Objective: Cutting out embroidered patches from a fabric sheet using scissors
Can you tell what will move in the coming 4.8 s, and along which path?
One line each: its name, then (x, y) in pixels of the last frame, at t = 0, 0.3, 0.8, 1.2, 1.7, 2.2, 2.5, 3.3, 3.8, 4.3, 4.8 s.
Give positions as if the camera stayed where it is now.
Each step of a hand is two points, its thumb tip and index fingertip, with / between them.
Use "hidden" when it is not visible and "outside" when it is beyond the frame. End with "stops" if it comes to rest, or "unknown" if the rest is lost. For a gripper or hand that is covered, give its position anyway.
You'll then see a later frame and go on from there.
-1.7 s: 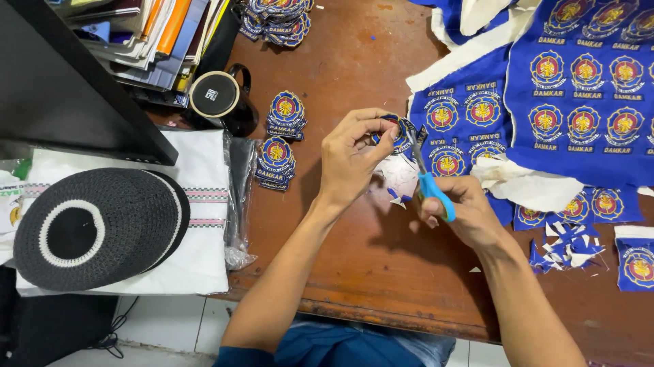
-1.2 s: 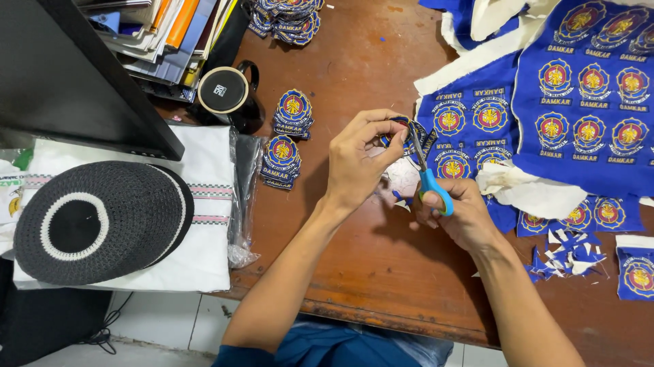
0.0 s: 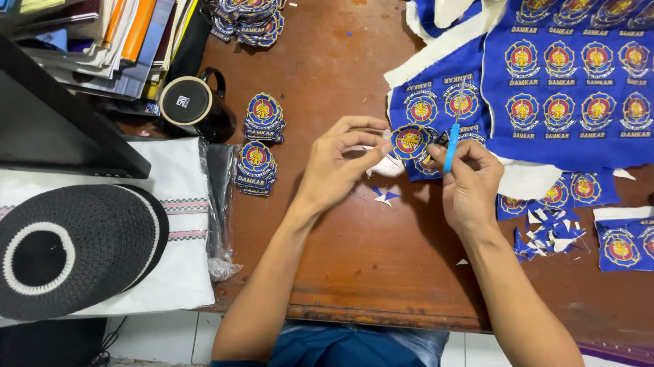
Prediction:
blue-handled scissors: (454, 135) (459, 132) (428, 146) (402, 170) (403, 170) (403, 170) (402, 170) (395, 171) (395, 171) (405, 170) (401, 171)
embroidered DAMKAR patch: (415, 142) (418, 137) (390, 159) (371, 140) (367, 139) stops
left hand: (388, 149)/(388, 142) (387, 186)/(378, 184) (397, 154)/(394, 144) (375, 133)/(372, 125) (370, 129)/(369, 119) (366, 131)/(372, 122) (367, 132)/(372, 122) (368, 129)/(370, 123) (368, 128)/(366, 121) (366, 128)/(365, 121) (367, 130)/(370, 122)
right hand: (430, 148)/(445, 164) (432, 143)/(448, 163) (408, 161)/(425, 177) (393, 199)/(407, 214) (407, 192)/(409, 215) (414, 191)/(411, 216) (416, 188)/(408, 217) (397, 196)/(395, 210) (396, 197)/(397, 210) (408, 196)/(409, 208) (408, 198)/(407, 218)

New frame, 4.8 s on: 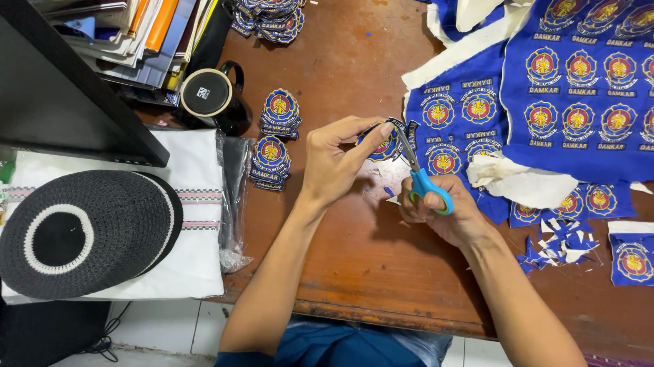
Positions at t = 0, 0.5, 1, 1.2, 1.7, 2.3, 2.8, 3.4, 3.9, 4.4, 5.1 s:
blue-handled scissors: (418, 172) (418, 171) (418, 171) (419, 173) (439, 175) (462, 149) (453, 152) (454, 150) (420, 179) (416, 171) (415, 170)
embroidered DAMKAR patch: (385, 140) (388, 139) (387, 139) (386, 140) (389, 142) (423, 155) (425, 158) (421, 157) (388, 135) (380, 137) (379, 139)
left hand: (387, 129)/(391, 122) (388, 129)/(392, 121) (386, 126)/(392, 118) (385, 127)/(391, 120) (387, 130)/(392, 122) (430, 158)/(430, 152) (424, 156)/(428, 154) (423, 154)/(424, 149) (396, 135)/(395, 132) (389, 135)/(390, 132) (385, 134)/(388, 133)
right hand: (424, 199)/(421, 220) (430, 195)/(419, 220) (428, 194)/(420, 217) (426, 195)/(422, 218) (422, 204)/(433, 205) (435, 161)/(454, 180) (435, 167)/(452, 183) (434, 166)/(451, 181) (411, 213)/(432, 223) (417, 194)/(423, 215) (413, 192)/(424, 215)

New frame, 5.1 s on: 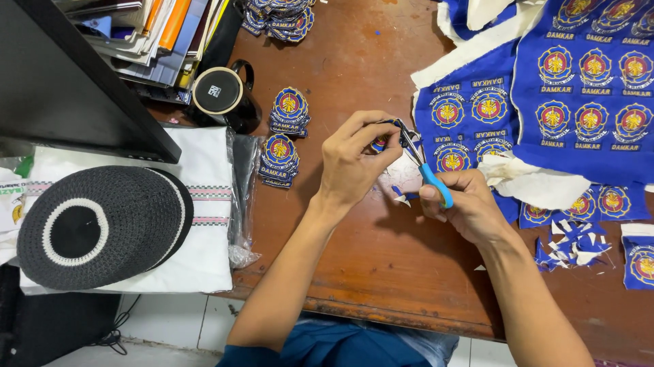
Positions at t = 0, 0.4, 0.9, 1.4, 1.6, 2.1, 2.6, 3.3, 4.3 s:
blue-handled scissors: (424, 168) (421, 170) (472, 138) (474, 141) (455, 150) (426, 177) (429, 175) stops
embroidered DAMKAR patch: (388, 137) (389, 135) (427, 155) (425, 155) (410, 153) (389, 139) stops
left hand: (395, 132)/(398, 131) (390, 131)/(393, 132) (418, 162)/(420, 151) (433, 166)/(418, 140) (423, 146)/(417, 132) (406, 133)/(401, 117) (407, 133)/(402, 116) (402, 135)/(398, 114) (400, 129)/(394, 103)
right hand: (422, 190)/(433, 213) (418, 196)/(433, 214) (447, 157)/(468, 174) (447, 155)/(466, 174) (430, 170)/(450, 184) (436, 200)/(431, 223) (443, 197)/(433, 223) (445, 194)/(434, 223) (447, 189)/(435, 220)

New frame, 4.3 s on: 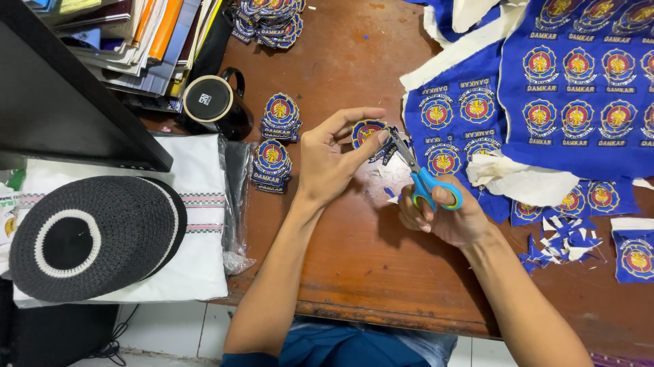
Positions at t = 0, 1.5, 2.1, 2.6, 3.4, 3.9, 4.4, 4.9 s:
blue-handled scissors: (419, 173) (417, 174) (416, 175) (421, 178) (437, 163) (451, 151) (458, 147) (462, 149)
embroidered DAMKAR patch: (375, 140) (374, 141) (373, 142) (374, 143) (383, 149) (401, 168) (416, 160) (429, 153)
left hand: (386, 132)/(379, 107) (386, 134)/(371, 114) (381, 137)/(368, 114) (382, 136)/(366, 112) (396, 146)/(394, 127) (417, 166)/(419, 145) (419, 163)/(419, 151) (424, 169)/(430, 162)
right hand: (434, 190)/(424, 221) (428, 192)/(423, 219) (425, 195)/(421, 219) (425, 203)/(420, 216) (415, 186)/(439, 184) (424, 169)/(451, 176) (433, 166)/(455, 171) (433, 162)/(457, 173)

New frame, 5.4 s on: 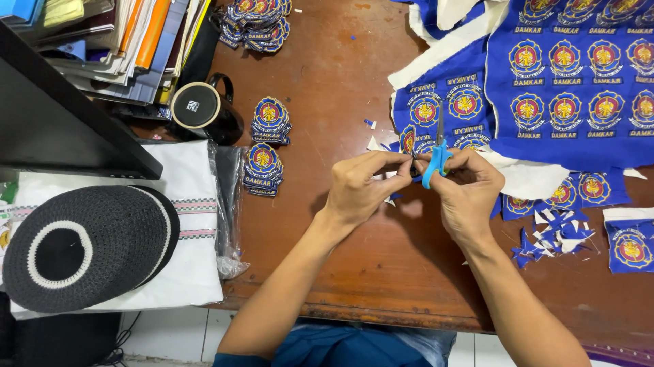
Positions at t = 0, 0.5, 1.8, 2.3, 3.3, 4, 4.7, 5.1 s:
blue-handled scissors: (439, 147) (443, 145) (406, 177) (406, 175) (402, 173) (401, 179) stops
embroidered DAMKAR patch: (412, 151) (412, 153) (363, 132) (366, 134) (367, 138) stops
left hand: (408, 162)/(409, 161) (409, 163)/(404, 156) (372, 133)/(357, 107) (371, 136)/(359, 113) (373, 141)/(364, 117) (374, 143)/(361, 121) stops
right hand: (414, 165)/(441, 171) (416, 163)/(440, 170) (415, 205)/(407, 218) (418, 205)/(405, 219) (390, 201)/(394, 200) (389, 209)/(386, 193) (394, 207)/(404, 209) (394, 211)/(407, 211)

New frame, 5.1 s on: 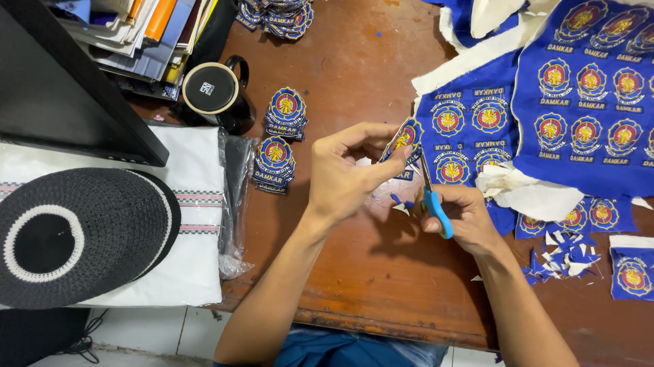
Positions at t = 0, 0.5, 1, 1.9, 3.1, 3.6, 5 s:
blue-handled scissors: (429, 191) (444, 170) (454, 167) (484, 152) (436, 197) (432, 199) (427, 200)
embroidered DAMKAR patch: (404, 147) (403, 144) (404, 144) (411, 147) (400, 174) (394, 178) (394, 175)
left hand: (416, 152)/(406, 129) (416, 149)/(411, 128) (420, 146)/(415, 129) (420, 160)/(409, 135) (409, 161)/(407, 151) (408, 170)/(406, 161) (407, 165)/(404, 156)
right hand: (421, 223)/(431, 224) (423, 198)/(435, 204) (436, 187)/(465, 184) (449, 173)/(461, 175) (430, 229)/(439, 224) (429, 234)/(441, 228) (420, 233)/(427, 230)

